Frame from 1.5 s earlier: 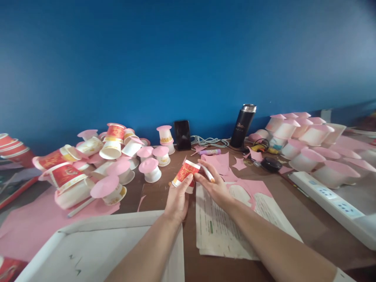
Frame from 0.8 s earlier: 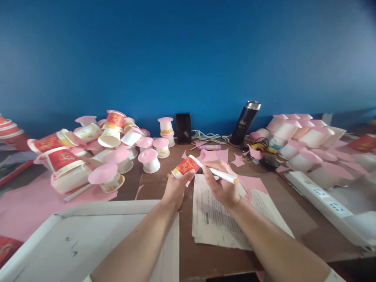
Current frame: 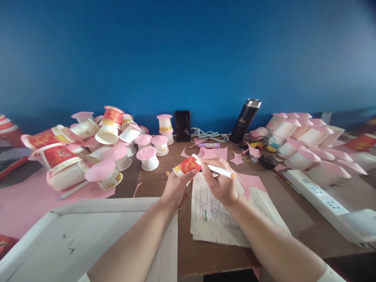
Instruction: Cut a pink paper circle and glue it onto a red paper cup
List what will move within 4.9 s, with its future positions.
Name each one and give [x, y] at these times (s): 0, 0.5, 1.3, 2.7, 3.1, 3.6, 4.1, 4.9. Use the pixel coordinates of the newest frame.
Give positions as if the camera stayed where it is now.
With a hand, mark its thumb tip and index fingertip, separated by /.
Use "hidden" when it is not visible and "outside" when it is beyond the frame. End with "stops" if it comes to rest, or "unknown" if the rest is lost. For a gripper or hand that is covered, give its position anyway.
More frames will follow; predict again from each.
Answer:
red paper cup: [187, 166] [187, 166] [186, 166] [186, 167] [188, 166] [199, 157] [193, 153] [187, 152]
white marker with orange end: [219, 171] [218, 170] [217, 171] [215, 163] [206, 166] [217, 162] [217, 161] [210, 173]
left hand: [197, 169]/[196, 165] [196, 169]/[196, 165] [194, 168]/[191, 164] [187, 163]/[187, 160] [176, 157]/[190, 157] [195, 168]/[197, 164] [187, 164]/[186, 164] [189, 163]/[190, 165]
right hand: [205, 166]/[201, 164] [204, 165]/[201, 165] [203, 166]/[199, 165] [206, 158]/[205, 152] [198, 161]/[193, 159] [210, 154]/[204, 151] [213, 154]/[211, 148] [199, 169]/[195, 165]

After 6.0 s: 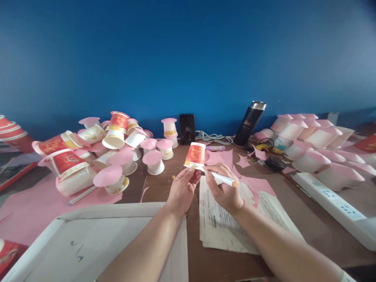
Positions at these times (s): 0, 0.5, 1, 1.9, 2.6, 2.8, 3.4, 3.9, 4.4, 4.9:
red paper cup: [196, 156] [196, 156] [195, 156] [194, 155] [194, 155] [194, 155] [195, 156] [196, 156] [204, 158] [198, 158]
white marker with orange end: [220, 178] [220, 178] [220, 177] [219, 176] [222, 176] [221, 176] [222, 174] [224, 163] [220, 166] [228, 164]
left hand: [194, 168]/[195, 168] [193, 168]/[195, 168] [193, 168]/[194, 168] [190, 168]/[191, 167] [190, 168]/[191, 167] [190, 168]/[191, 168] [189, 168]/[190, 168] [188, 168]/[188, 168] [201, 172]/[202, 170] [197, 170]/[196, 170]
right hand: [208, 173]/[204, 170] [208, 173]/[204, 169] [208, 173]/[205, 170] [208, 172]/[204, 170] [208, 172]/[205, 170] [208, 172]/[205, 170] [209, 170]/[206, 169] [217, 159]/[217, 152] [211, 160]/[209, 157] [219, 161]/[218, 153]

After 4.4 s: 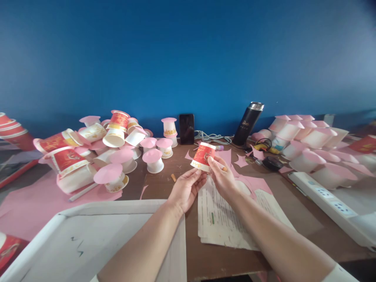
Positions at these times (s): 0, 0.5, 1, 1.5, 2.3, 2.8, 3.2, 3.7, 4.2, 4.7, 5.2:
red paper cup: [203, 157] [197, 157] [196, 158] [196, 157] [197, 158] [200, 157] [201, 158] [201, 159] [195, 157] stops
white marker with orange end: [219, 164] [226, 162] [217, 170] [219, 170] [220, 171] [216, 173] [215, 172] [216, 172] [218, 170] stops
left hand: [200, 170]/[201, 168] [196, 168]/[195, 168] [197, 168]/[197, 170] [196, 168]/[196, 169] [198, 168]/[199, 169] [201, 172]/[203, 173] [199, 175]/[204, 175] [199, 175]/[203, 177] [192, 168]/[193, 168] stops
right hand: [210, 158]/[208, 156] [218, 159]/[217, 151] [206, 169]/[202, 167] [207, 168]/[203, 168] [207, 168]/[203, 168] [205, 170]/[201, 166] [204, 170]/[200, 166] [205, 170]/[201, 167] [206, 168]/[202, 167] stops

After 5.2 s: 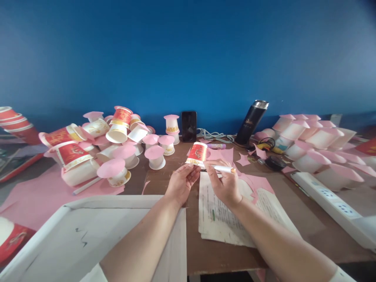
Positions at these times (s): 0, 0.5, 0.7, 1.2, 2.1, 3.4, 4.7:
white marker with orange end: [221, 168] [224, 166] [220, 168] [222, 167] [225, 160] [218, 170] [220, 169]
right hand: [209, 165]/[204, 164] [210, 164]/[206, 164] [208, 165]/[204, 164] [210, 164]/[206, 165] [218, 154]/[216, 152] [208, 168]/[203, 164] [210, 167]/[205, 165]

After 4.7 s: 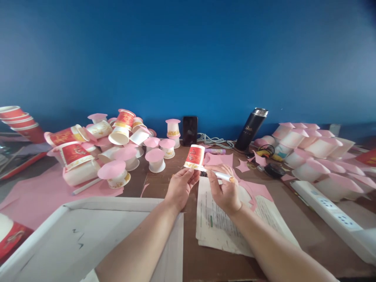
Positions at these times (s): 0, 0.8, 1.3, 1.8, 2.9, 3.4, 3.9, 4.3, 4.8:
red paper cup: [195, 157] [195, 157] [195, 157] [205, 159] [198, 159] stops

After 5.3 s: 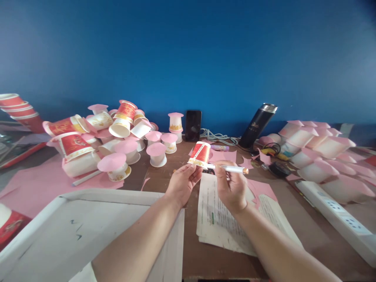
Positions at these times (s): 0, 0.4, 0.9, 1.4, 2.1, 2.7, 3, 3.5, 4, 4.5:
red paper cup: [200, 154] [200, 154] [200, 155] [204, 155] [208, 159] [201, 156] stops
left hand: [195, 165]/[196, 165] [196, 165]/[196, 164] [196, 165]/[197, 165] [195, 165]/[195, 165] [206, 169]/[207, 168] [201, 166]/[202, 167] stops
right hand: [218, 167]/[214, 166] [216, 165]/[213, 165] [217, 165]/[213, 165] [226, 152]/[221, 155] [217, 155]/[215, 157] [217, 167]/[211, 166] [216, 166]/[211, 166] [215, 166]/[211, 167] [220, 166]/[215, 166] [218, 165]/[214, 165]

